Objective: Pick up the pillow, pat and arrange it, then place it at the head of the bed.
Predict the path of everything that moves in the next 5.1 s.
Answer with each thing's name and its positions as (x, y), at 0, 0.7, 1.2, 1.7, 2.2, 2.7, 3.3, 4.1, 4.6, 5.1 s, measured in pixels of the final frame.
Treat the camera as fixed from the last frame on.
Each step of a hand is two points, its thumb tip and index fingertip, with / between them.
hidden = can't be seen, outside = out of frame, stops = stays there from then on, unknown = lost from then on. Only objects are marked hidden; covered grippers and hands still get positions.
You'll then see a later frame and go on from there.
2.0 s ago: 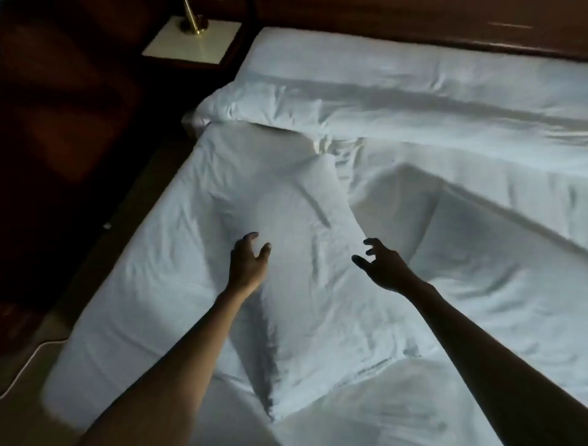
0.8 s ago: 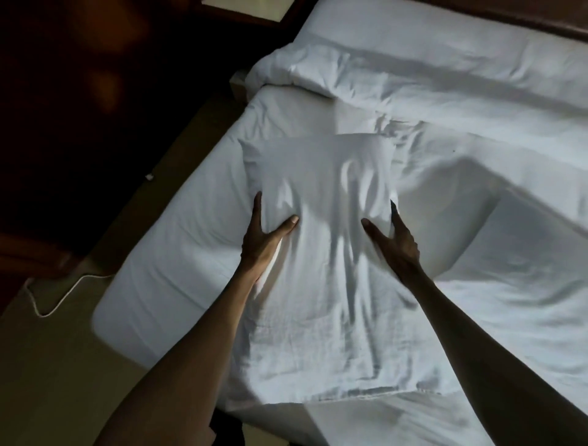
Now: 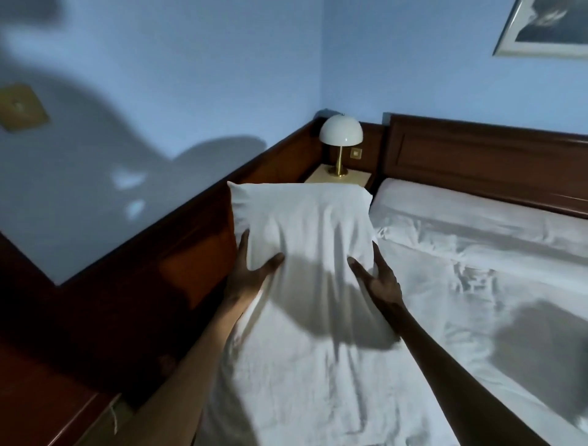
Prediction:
white pillow: (317, 317) (264, 229) (284, 188) (320, 175) (358, 161) (390, 149) (426, 161) (468, 177) (482, 195) (481, 196)
left hand: (284, 254)/(253, 228) (253, 183)/(241, 167) (284, 145)/(282, 138) (323, 131)/(326, 127) (367, 121)/(369, 119) (402, 113)/(407, 112) (444, 132)/(449, 130) (487, 158)/(495, 156) (495, 180)/(502, 178) (491, 185)/(498, 183)
right hand: (353, 255)/(374, 238) (298, 186)/(320, 183) (314, 153)/(339, 157) (348, 142)/(373, 149) (388, 129)/(410, 139) (422, 123)/(440, 129) (460, 144)/(476, 152) (497, 168)/(510, 179) (493, 189)/(507, 202) (495, 194)/(509, 197)

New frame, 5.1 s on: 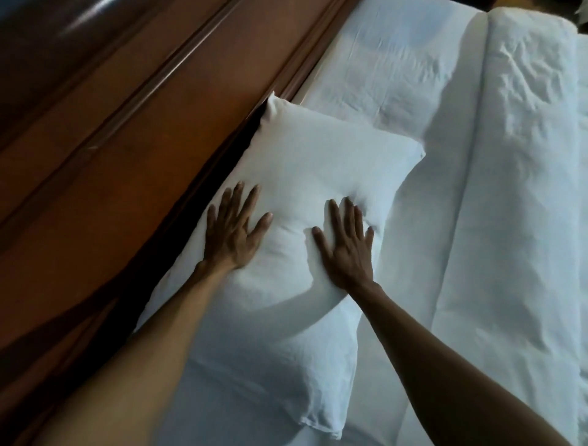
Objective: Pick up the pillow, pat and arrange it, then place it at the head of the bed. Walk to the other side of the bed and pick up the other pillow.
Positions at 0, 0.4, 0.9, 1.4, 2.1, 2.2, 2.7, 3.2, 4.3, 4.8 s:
white pillow: (285, 248) (281, 249) (277, 247) (277, 243) (281, 243) (281, 243) (281, 239) (283, 223) stops
left hand: (266, 215)/(254, 186) (207, 225)/(184, 206) (194, 208)/(188, 197) (191, 246)/(171, 238) (267, 200)/(256, 177) (267, 200)/(255, 178) (220, 261)/(205, 240) (214, 353)/(209, 345) unknown
right hand: (319, 230)/(337, 202) (337, 236)/(370, 229) (325, 226)/(354, 213) (325, 209)/(348, 187) (355, 168)/(379, 160) (323, 189)/(344, 170) (323, 272)/(344, 249) (394, 382)/(397, 387) unknown

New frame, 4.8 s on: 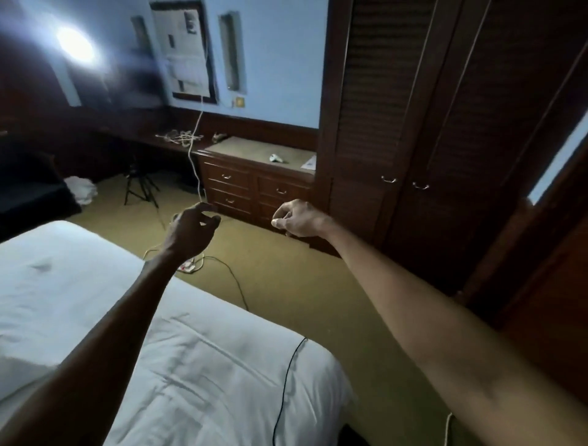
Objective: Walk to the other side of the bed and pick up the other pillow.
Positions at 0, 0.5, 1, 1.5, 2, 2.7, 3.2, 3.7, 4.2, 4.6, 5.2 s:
white pillow: (18, 379) (18, 379) (18, 379) (18, 379) (18, 379) (18, 379) (18, 379) (18, 379) (18, 379) (5, 359) (12, 349)
left hand: (219, 217)/(219, 211) (330, 174)/(329, 170) (326, 155)/(319, 154) (292, 152)/(286, 152) (248, 161)/(240, 164) (138, 176)/(128, 179) (35, 188)/(23, 192) outside outside outside outside
right hand: (273, 223)/(275, 224) (356, 171)/(358, 177) (352, 152)/(350, 156) (311, 148)/(308, 151) (261, 155)/(259, 159) (154, 165)/(155, 168) (62, 164)/(62, 169) (12, 201)/(13, 204) outside outside outside

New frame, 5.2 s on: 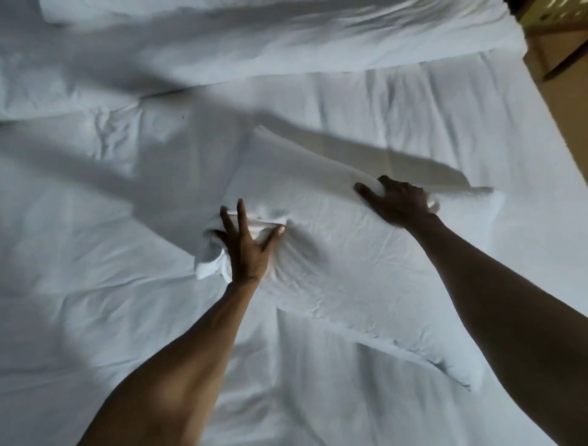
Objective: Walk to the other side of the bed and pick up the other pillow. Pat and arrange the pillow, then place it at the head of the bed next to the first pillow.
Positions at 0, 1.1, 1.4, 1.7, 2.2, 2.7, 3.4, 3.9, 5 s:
white pillow: (349, 257) (366, 260) (368, 259) (407, 258) outside hidden hidden hidden outside
left hand: (283, 227)/(241, 204) (334, 230)/(276, 223) (341, 223)/(283, 213) (416, 217)/(332, 180) unknown
right hand: (359, 186)/(379, 188) (380, 200)/(395, 169) (385, 199)/(410, 167) (468, 205)/(498, 170) unknown

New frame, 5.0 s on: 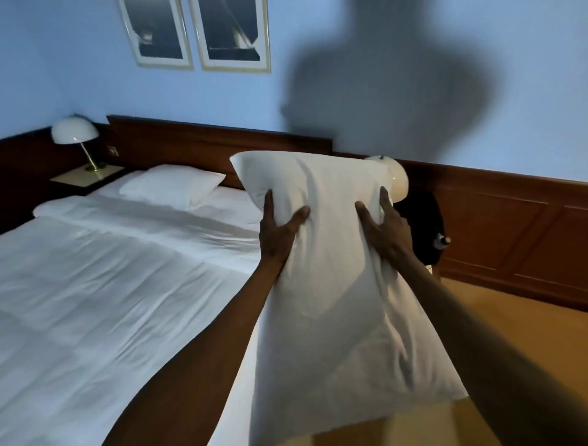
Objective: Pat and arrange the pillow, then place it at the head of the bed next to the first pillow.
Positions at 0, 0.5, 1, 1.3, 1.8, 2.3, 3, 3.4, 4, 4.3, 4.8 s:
white pillow: (335, 290) (333, 186) (299, 151) (279, 149) (256, 161) (252, 183) (253, 187) (256, 185) (251, 189) (252, 193) (245, 188)
left hand: (307, 206)/(274, 189) (303, 145)/(274, 140) (274, 130)/(250, 131) (260, 134)/(240, 133) (237, 153)/(222, 158) (236, 186)/(222, 191) (238, 192)/(232, 187) (252, 184)/(249, 182) (233, 183)/(228, 184) (217, 190)/(207, 198) (207, 195)/(200, 192)
right hand: (360, 204)/(385, 187) (334, 139)/(348, 129) (293, 123)/(303, 117) (279, 128)/(288, 122) (250, 147)/(255, 142) (245, 179)/(248, 173) (257, 187)/(261, 184) (260, 186)/(263, 185) (274, 185)/(280, 186) (254, 181)/(259, 183) (248, 176)/(251, 177)

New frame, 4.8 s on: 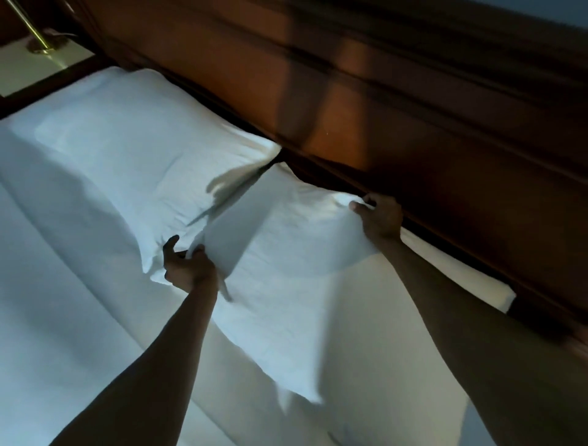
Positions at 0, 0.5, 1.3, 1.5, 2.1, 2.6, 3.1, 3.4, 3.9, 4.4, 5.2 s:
white pillow: (152, 156) (152, 156) (152, 156) (152, 156) (152, 156) (152, 156) (164, 155) (158, 155) (154, 158) stops
white pillow: (331, 299) (328, 294) (309, 284) (310, 289) (333, 294) (325, 270) stops
left hand: (201, 252)/(180, 238) (300, 225)/(298, 207) (355, 240)/(354, 217) (351, 244)/(349, 222) (240, 252)/(241, 227) (169, 176)/(154, 157) (165, 222)/(136, 221) (163, 232)/(128, 218) (164, 214)/(118, 196) (185, 164)/(169, 144) (268, 229)/(262, 210)
right hand: (351, 204)/(358, 205) (331, 234)/(341, 215) (455, 295)/(479, 288) (395, 301)/(403, 270) (268, 230)/(282, 203) (236, 200)/(249, 183) (236, 202)/(250, 186) (237, 203)/(251, 187) (238, 204)/(252, 189) (240, 205)/(253, 189) (324, 234)/(337, 217)

